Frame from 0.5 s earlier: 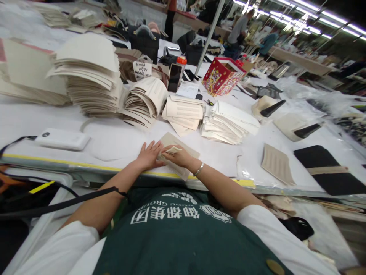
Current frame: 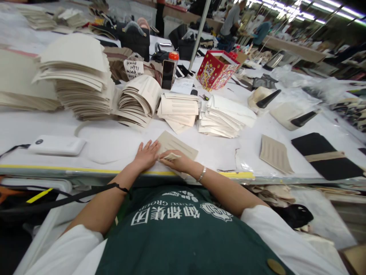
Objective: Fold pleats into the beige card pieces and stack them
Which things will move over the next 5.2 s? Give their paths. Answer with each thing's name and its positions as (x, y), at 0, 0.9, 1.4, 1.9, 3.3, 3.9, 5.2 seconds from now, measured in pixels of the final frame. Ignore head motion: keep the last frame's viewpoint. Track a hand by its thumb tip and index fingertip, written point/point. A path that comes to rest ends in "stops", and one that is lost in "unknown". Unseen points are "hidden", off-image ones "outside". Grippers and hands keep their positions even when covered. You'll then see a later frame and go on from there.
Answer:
beige ribbed card: (176, 150) (182, 154) (283, 137) (271, 144) stops
flat ivory creasing tool: (171, 157) (219, 156) (246, 157) (268, 158) hidden (242, 150) (242, 150)
cream slotted card: hidden hidden hidden (185, 101) (182, 130) (172, 149) (172, 149)
beige card with white back: hidden hidden hidden (237, 102) (231, 100) (229, 115) (208, 141)
right hand: (164, 160)/(161, 160) (207, 154)/(209, 158) (303, 149)/(299, 156) (260, 158)/(259, 160) (221, 107)/(220, 108) (211, 127)/(209, 128) (188, 150)/(187, 151)

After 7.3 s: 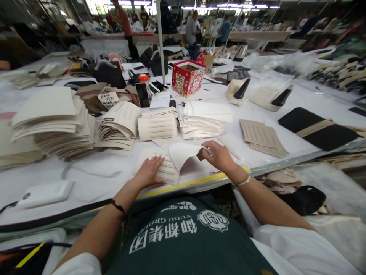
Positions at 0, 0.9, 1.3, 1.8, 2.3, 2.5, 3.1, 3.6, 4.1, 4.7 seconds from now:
beige card with white back: (186, 154) (164, 153) (165, 156) (164, 159) stops
left hand: (165, 181)/(165, 160) (159, 163)/(158, 157) (156, 165)/(153, 160) (157, 167)/(154, 161) (158, 167)/(155, 161) (157, 167)/(155, 161) (156, 170)/(153, 163) (149, 173)/(149, 166) (148, 173)/(144, 157) (159, 184)/(166, 179)
right hand: (204, 150)/(202, 149) (197, 145)/(186, 152) (181, 159)/(182, 160) (184, 169)/(187, 168) (186, 171)/(186, 170) stops

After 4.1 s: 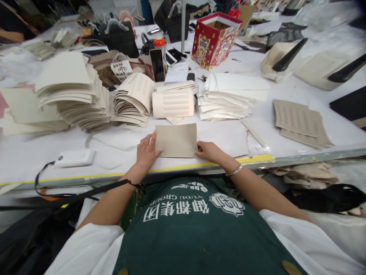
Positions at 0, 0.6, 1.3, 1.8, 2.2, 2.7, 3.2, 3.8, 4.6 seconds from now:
left hand: (160, 149)/(156, 133) (171, 161)/(178, 157) (197, 156)/(194, 157) (196, 151)/(198, 148) (196, 153)/(199, 152) (198, 149)/(196, 150) (197, 149)/(195, 149) (198, 149)/(196, 147) (161, 162)/(166, 156)
right hand: (198, 152)/(199, 151) (198, 152)/(198, 151) (198, 141)/(200, 143) (198, 140)/(199, 142) (200, 141)/(201, 140) (199, 139)/(197, 138) (198, 131)/(196, 131) (199, 126)/(196, 122) (195, 158)/(191, 156)

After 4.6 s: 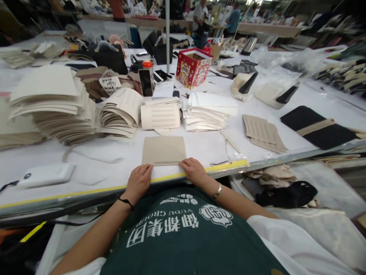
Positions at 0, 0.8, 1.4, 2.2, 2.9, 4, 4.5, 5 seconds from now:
flat ivory creasing tool: (230, 141) (230, 141) (230, 141) (230, 141) (230, 141) (230, 139) (207, 141) (184, 143)
left hand: (150, 173)/(155, 167) (162, 155)/(161, 153) (167, 153)/(165, 150) (156, 144)/(155, 143) (158, 147)/(156, 140) (166, 159)/(165, 146) (169, 157)/(166, 145) (151, 154)/(154, 147)
right hand: (183, 167)/(179, 166) (174, 154)/(173, 153) (171, 152)/(170, 150) (174, 144)/(175, 142) (184, 145)/(180, 140) (223, 133)/(219, 142) unknown

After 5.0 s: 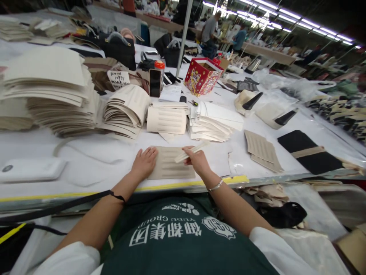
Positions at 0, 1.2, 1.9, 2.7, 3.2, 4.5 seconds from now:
flat ivory creasing tool: (190, 152) (215, 171) (169, 141) (168, 137) (171, 144) (180, 165)
beige card with white back: (170, 162) (171, 160) (162, 167) stops
left hand: (154, 159)/(157, 151) (186, 171)/(187, 157) (164, 170)/(161, 155) (164, 170)/(166, 154) (163, 172)/(162, 152) (152, 157)/(156, 149)
right hand: (186, 149)/(183, 151) (203, 170)/(202, 174) (166, 146)/(167, 148) (166, 142)/(167, 147) (168, 150)/(170, 153) (170, 169)/(171, 176)

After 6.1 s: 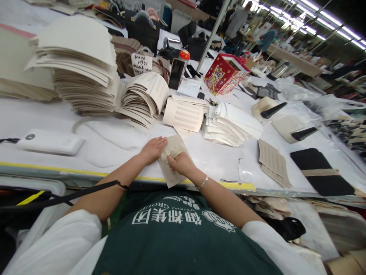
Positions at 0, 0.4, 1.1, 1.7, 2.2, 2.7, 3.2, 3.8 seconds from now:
flat ivory creasing tool: (174, 153) (181, 161) (176, 160) (223, 180) (243, 167) (257, 157) (326, 147) (326, 147)
beige card with white back: (174, 160) (178, 160) (180, 159) (185, 157) (293, 157) (303, 165) stops
cream slotted card: (183, 115) (183, 115) (183, 115) (183, 115) (183, 115) (183, 115) (184, 113) (179, 157)
beige card with white back: hidden hidden hidden (239, 113) (239, 113) (239, 113) (239, 113) (239, 105)
left hand: (162, 148)/(168, 142) (162, 148)/(168, 143) (164, 148)/(168, 143) (178, 177)/(178, 163) (183, 165)/(186, 156) (174, 125)/(179, 117) (170, 118)/(166, 114) (166, 160)/(155, 146)
right hand: (171, 156)/(170, 163) (173, 163)/(173, 166) (166, 160)/(166, 163) (204, 182)/(200, 190) (297, 182)/(293, 185) (242, 160)/(245, 160) (209, 127)/(210, 122) (252, 109)/(247, 112)

